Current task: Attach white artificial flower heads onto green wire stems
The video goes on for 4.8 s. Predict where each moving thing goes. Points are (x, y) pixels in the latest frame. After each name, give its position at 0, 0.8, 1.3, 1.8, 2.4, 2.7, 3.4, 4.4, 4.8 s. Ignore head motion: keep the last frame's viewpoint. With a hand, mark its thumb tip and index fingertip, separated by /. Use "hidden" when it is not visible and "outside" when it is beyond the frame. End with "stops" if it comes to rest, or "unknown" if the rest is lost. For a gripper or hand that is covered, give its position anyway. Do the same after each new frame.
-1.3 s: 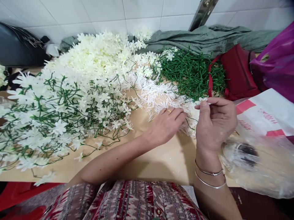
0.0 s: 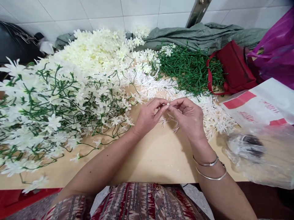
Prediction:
small white flower head: (168, 105) (164, 103) (167, 106) (167, 105) (168, 104) (170, 103) (219, 90) (168, 116) (162, 123)
left hand: (168, 108)/(168, 104) (161, 102)/(161, 102) (166, 107)/(167, 106) (167, 107)/(167, 106) (168, 106)/(167, 107) (166, 105)/(166, 107) (196, 125)/(192, 127) (153, 123)/(156, 121) (156, 123)/(157, 124)
right hand: (167, 107)/(170, 106) (167, 108)/(168, 111) (165, 107)/(168, 110) (167, 105)/(169, 108) (165, 106)/(170, 108) (169, 106)/(172, 107) (214, 91)/(220, 97) (165, 117)/(167, 117) (159, 123)/(161, 122)

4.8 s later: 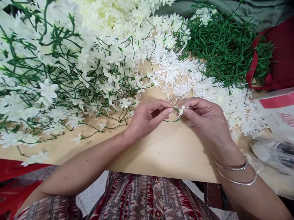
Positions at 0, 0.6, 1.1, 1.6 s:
small white flower head: (181, 111) (181, 111) (177, 109) (176, 108)
right hand: (178, 110)/(180, 110) (178, 110)/(179, 112) (174, 111)/(177, 111) (171, 111)/(178, 111)

